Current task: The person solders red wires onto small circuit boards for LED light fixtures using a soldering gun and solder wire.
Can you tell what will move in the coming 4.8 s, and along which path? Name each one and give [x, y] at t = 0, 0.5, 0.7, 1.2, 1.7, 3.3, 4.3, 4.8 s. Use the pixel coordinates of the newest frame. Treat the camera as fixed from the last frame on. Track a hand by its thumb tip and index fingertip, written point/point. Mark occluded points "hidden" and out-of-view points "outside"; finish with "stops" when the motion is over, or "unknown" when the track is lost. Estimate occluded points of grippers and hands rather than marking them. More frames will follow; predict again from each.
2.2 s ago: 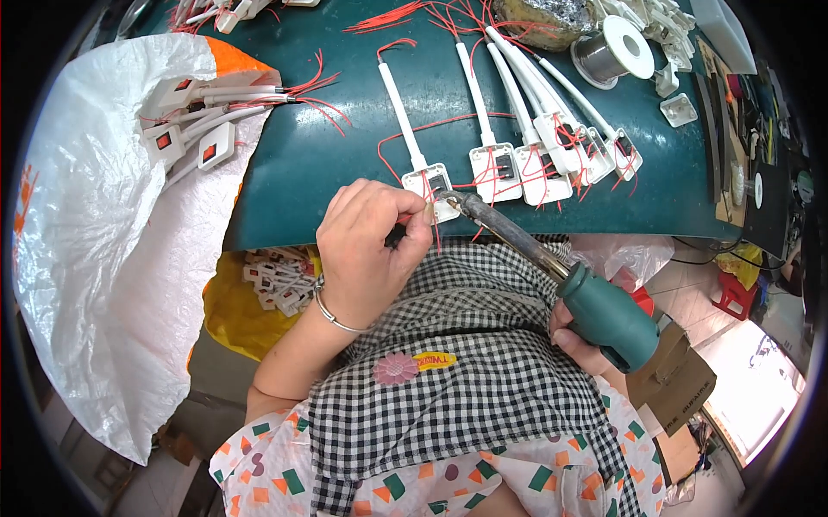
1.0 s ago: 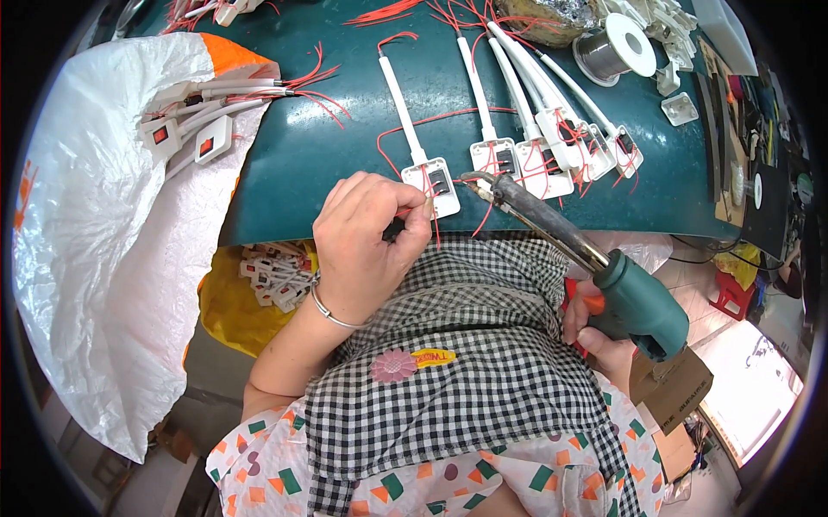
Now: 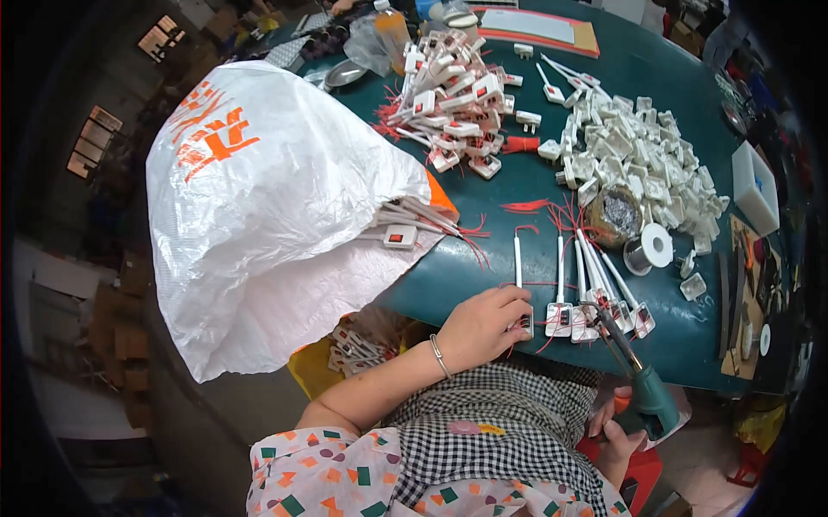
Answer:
green soldering gun: [647, 388] [652, 388] [658, 396] [699, 408] [681, 358] [593, 311] [593, 304] [597, 297]
white switch housing with stem and red wires: [521, 314] [518, 306] [522, 315] [549, 312] [579, 308] [562, 294] stops
left hand: [525, 335]/[526, 312] [526, 330]/[531, 294] [531, 341]/[538, 301] [618, 315]/[618, 278] [587, 326]/[564, 335] [525, 312]/[502, 323] [528, 304]/[505, 317] [529, 302]/[504, 314]
right hand: [608, 423]/[622, 385] [611, 421]/[626, 382] [616, 429]/[633, 388] [649, 434]/[677, 394] [581, 384]/[649, 330] [528, 337]/[552, 294] [532, 338]/[554, 288] [523, 332]/[549, 282]

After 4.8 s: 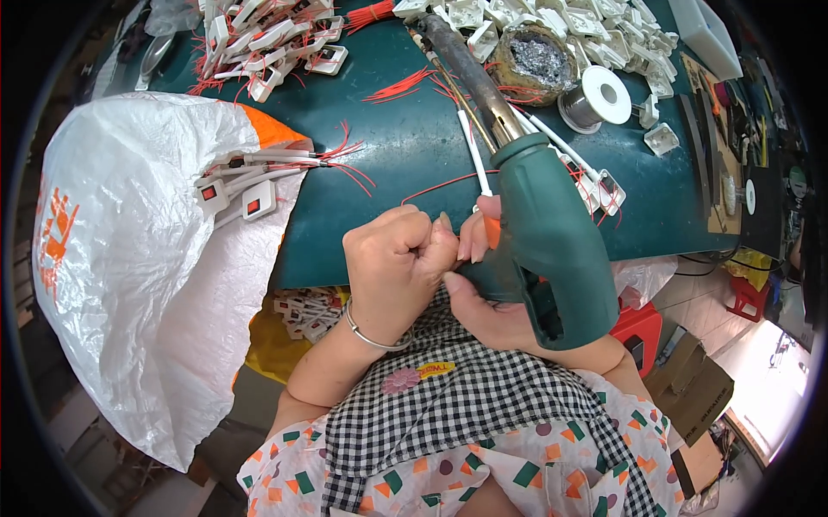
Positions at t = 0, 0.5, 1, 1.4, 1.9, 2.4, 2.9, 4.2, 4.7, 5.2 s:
green soldering gun: [541, 200] [547, 202] [528, 259] [504, 265] [573, 175] [532, 235] [525, 245] [653, 256] [660, 249] [650, 259]
white switch housing with stem and red wires: hidden hidden hidden hidden hidden hidden hidden hidden [281, 241] [396, 230]
left hand: [445, 222]/[416, 252] [452, 220]/[421, 250] [445, 219]/[421, 238] [443, 226]/[426, 239] [451, 231]/[424, 253] [454, 235]/[439, 245] [463, 232]/[454, 237] [280, 175]/[271, 156] [255, 186]/[249, 164] [386, 181]/[348, 158]
right hand: [449, 272]/[458, 202] [459, 266]/[477, 200] [457, 282]/[466, 237] [458, 260]/[460, 253] [461, 266]/[486, 188] [467, 265]/[474, 241] [469, 258]/[478, 213] [557, 296]/[605, 233] [566, 297]/[610, 231] [556, 311]/[598, 241]

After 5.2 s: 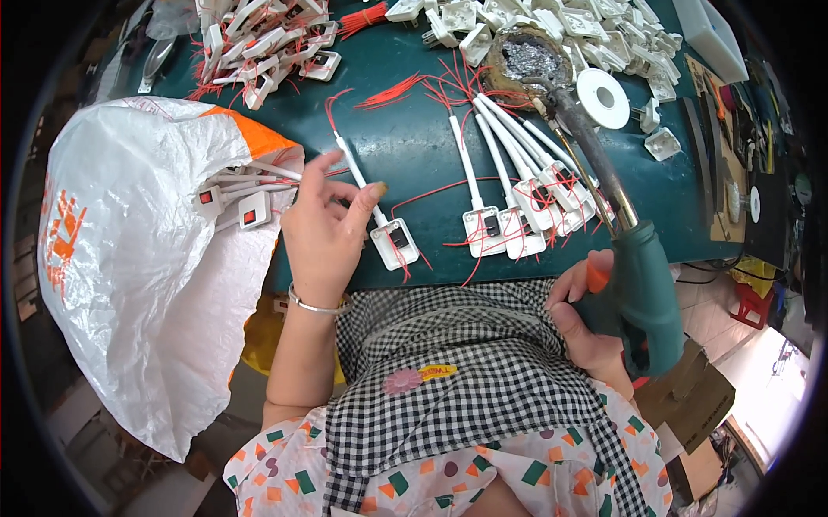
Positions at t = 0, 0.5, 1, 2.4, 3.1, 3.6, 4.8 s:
green soldering gun: [642, 269] [615, 286] [599, 296] [592, 308] [587, 303] [586, 305] [596, 300]
white switch housing with stem and red wires: [389, 234] [398, 231] [391, 231] [404, 228] stops
left hand: [379, 186]/[343, 163] [401, 267]/[403, 256] [382, 247]/[375, 241] [393, 240]/[389, 238] [395, 240]/[391, 237] [399, 245]/[390, 240] [403, 244]/[392, 239]
right hand: [545, 318]/[588, 249] [535, 333]/[559, 271] [538, 351]/[548, 290] [540, 358]/[551, 344] [540, 349]/[546, 329] [539, 345]/[551, 332] [541, 349]/[558, 331]

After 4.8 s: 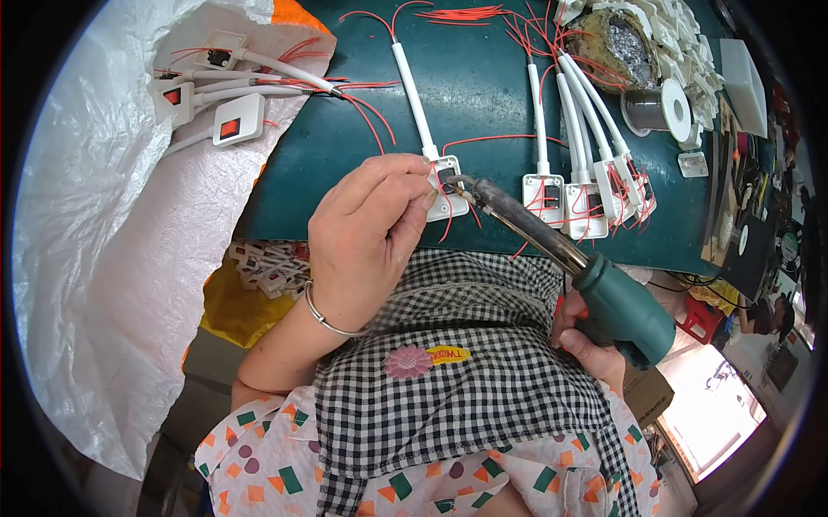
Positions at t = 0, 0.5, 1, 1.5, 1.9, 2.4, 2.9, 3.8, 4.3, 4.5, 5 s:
green soldering gun: [613, 295] [639, 290] [677, 273] [735, 211] [718, 151] [656, 161] [685, 251] [660, 269] [605, 310] stops
white switch housing with stem and red wires: [441, 177] [442, 176] [440, 175] [423, 177] [451, 172] [439, 169] [439, 169] [439, 169] [452, 170] stops
short red wire: hidden hidden hidden hidden hidden hidden hidden [463, 64] [418, 208] [416, 212] [419, 217]
left hand: [430, 197]/[422, 188] [432, 199]/[424, 190] [424, 196]/[424, 185] [411, 196]/[410, 190] [441, 188]/[442, 178] [448, 40]/[441, 30] [444, 26]/[438, 19] [459, 52]/[457, 48] [437, 194]/[437, 193] stops
right hand: [553, 336]/[569, 319] [579, 343]/[587, 277] [617, 329]/[623, 256] [715, 260]/[701, 205] [693, 192]/[682, 157] [632, 205]/[651, 197] [634, 287]/[658, 258] [600, 318]/[628, 262] [556, 343]/[564, 330] [545, 345]/[557, 325] [548, 343]/[556, 326]

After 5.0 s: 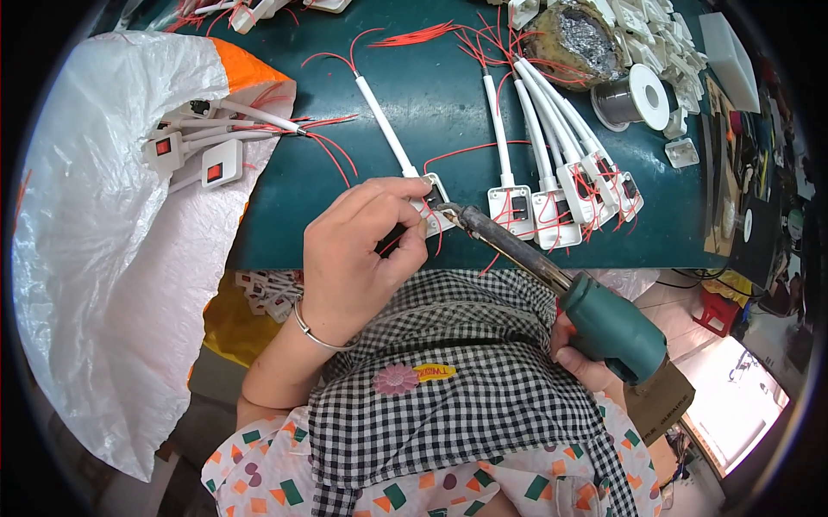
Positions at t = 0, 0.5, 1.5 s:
right hand: [544, 355]/[551, 338] [542, 353]/[554, 333] [550, 345]/[562, 319]

